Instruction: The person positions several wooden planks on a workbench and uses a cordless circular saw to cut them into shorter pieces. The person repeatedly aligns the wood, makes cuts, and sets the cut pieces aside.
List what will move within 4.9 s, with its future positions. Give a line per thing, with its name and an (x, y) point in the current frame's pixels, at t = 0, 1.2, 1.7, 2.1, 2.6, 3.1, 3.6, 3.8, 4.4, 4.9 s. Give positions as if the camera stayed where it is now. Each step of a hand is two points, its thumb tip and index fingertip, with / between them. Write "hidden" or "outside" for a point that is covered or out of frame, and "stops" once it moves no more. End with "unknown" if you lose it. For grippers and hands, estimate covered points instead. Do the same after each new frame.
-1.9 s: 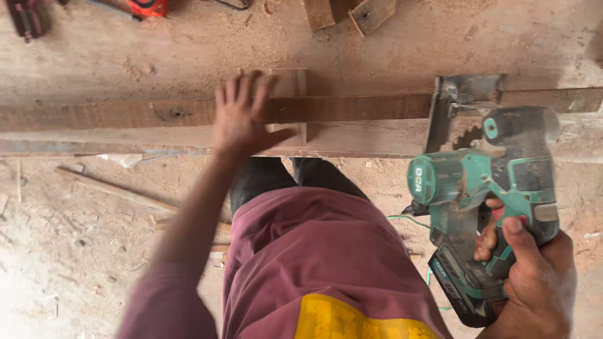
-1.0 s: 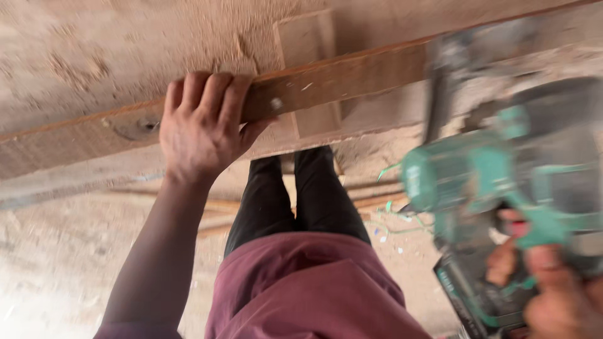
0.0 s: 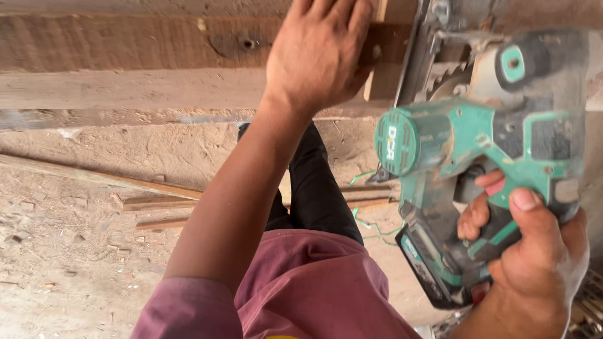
green cordless circular saw: (485, 151) (479, 159) (479, 155) (475, 159) (476, 147) (476, 146) (480, 135) (480, 128) (488, 108) (492, 100)
long dark brown plank: (198, 42) hidden (193, 59) (192, 60) (190, 62) (189, 64) (187, 65) (185, 67) (177, 70) (171, 72)
right hand: (524, 199)/(498, 198) (510, 203)/(489, 203) (512, 224)/(499, 221) (511, 223)/(486, 225) (504, 214)/(490, 211) (514, 216)/(493, 216) (516, 203)/(497, 202) (516, 196)/(497, 195) (516, 178)/(503, 177) (516, 175)/(506, 168)

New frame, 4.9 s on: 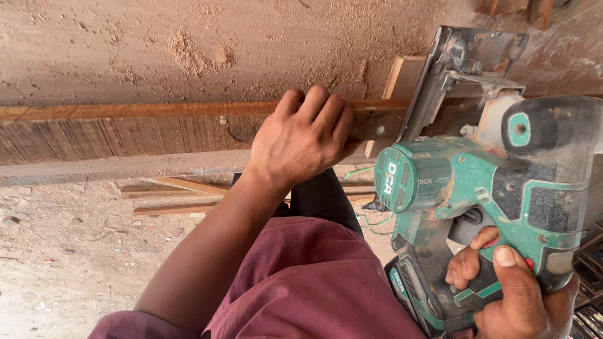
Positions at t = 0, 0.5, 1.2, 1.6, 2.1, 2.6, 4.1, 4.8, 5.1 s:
green cordless circular saw: (485, 179) (489, 161) (484, 153) (464, 163) (482, 177) (539, 144) (400, 31) (390, 42) (366, 64)
long dark brown plank: (193, 129) (181, 123) (148, 129) (128, 124) (172, 157) (131, 116) (107, 95) outside outside
left hand: (359, 138)/(341, 111) (356, 138)/(341, 112) (349, 135)/(335, 108) (343, 119)/(327, 85) (340, 112)/(335, 51) (287, 113)/(251, 71) (179, 50)/(172, 81) outside outside
right hand: (495, 254)/(489, 240) (504, 236)/(508, 220) (506, 188)/(488, 188) (475, 184)/(464, 182) (488, 197)/(487, 187) (536, 182)/(536, 174) (418, 43)/(435, 24) (409, 82)/(424, 52) (383, 97)/(400, 74)

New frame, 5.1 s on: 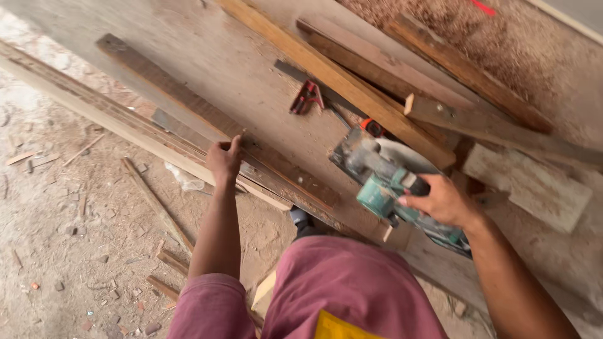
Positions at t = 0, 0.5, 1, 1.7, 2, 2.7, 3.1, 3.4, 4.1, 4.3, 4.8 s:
green cordless circular saw: (396, 188) (435, 199) (426, 205) (378, 191) (381, 193) (459, 286) outside outside (526, 332) (525, 317) (508, 280)
shorter dark brown plank offcut: (542, 289) (542, 289) (542, 289) (542, 289) (542, 289) (542, 289) (542, 289) (542, 289) (522, 251) (520, 187) (494, 150)
yellowish wooden plank: (334, 80) (334, 80) (332, 79) (312, 86) (306, 82) (256, 11) (440, 219) (389, 233) (367, 223) stops
left hand: (240, 135)/(236, 143) (303, 162)/(290, 157) (343, 103)/(359, 90) (325, 87)/(306, 98) (325, 77)/(314, 81) (286, 64)/(274, 39) (371, 211)/(388, 187) (371, 228)/(392, 217) (432, 206)/(447, 194) (423, 151)/(442, 133) (421, 147)/(422, 135)
right hand: (401, 202)/(409, 199) (447, 214)/(445, 215) (425, 230)/(436, 224) (378, 213)/(388, 205) (377, 214)/(387, 213) (465, 318)/(465, 323) outside outside outside outside (513, 315)/(510, 315)

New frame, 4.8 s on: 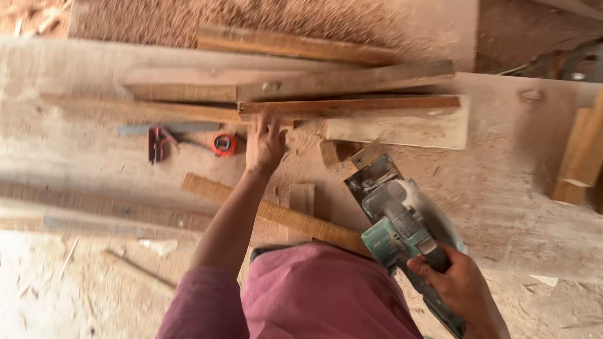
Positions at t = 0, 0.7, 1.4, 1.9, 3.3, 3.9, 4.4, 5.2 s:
green cordless circular saw: (403, 226) (446, 221) (473, 265) (463, 271) (365, 320) outside (336, 308) (344, 311)
yellowish wooden plank: (292, 219) (314, 205) (278, 186) (272, 186) (253, 201) (267, 206) (246, 208) (249, 197)
left hand: (287, 134)/(283, 122) (294, 216)/(288, 195) (234, 208)/(229, 164) (286, 199)/(286, 178) (275, 221)/(279, 185) (291, 217)/(300, 189) (283, 229)/(293, 203) (301, 244)/(327, 198)
right hand: (410, 261)/(421, 258) (465, 256)/(467, 253) (492, 289)/(488, 294) (477, 295)/(477, 304) outside outside (341, 338)/(343, 335) (352, 331)/(351, 327)

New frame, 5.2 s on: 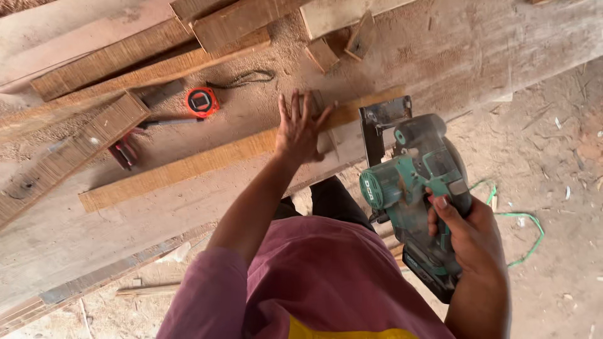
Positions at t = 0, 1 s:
green cordless circular saw: (416, 188) (394, 168)
left hand: (328, 163)/(333, 104) (310, 149)/(288, 116)
right hand: (437, 197)/(427, 197) (416, 170)/(411, 175)

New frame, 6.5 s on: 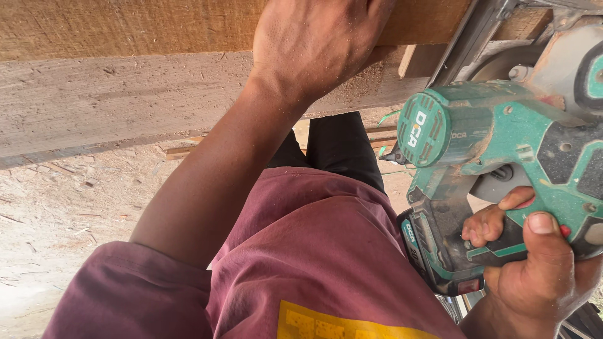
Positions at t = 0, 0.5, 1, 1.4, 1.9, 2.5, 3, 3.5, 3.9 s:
green cordless circular saw: (504, 151) (504, 149) (504, 150) (510, 145) (515, 145) (520, 138) (522, 137) (526, 138) (530, 133)
yellowish wooden plank: (245, 24) (249, 30) (252, 35) (256, 40) (257, 45) (255, 47) (256, 55) (256, 61) (252, 63)
right hand: (534, 227)/(512, 218) (536, 228)/(519, 213) (534, 229)/(517, 218) (536, 223)/(519, 214) (537, 219)/(525, 208) (545, 212)/(530, 199) (549, 214)/(539, 200) (547, 215)/(534, 201) (553, 213)/(544, 197)

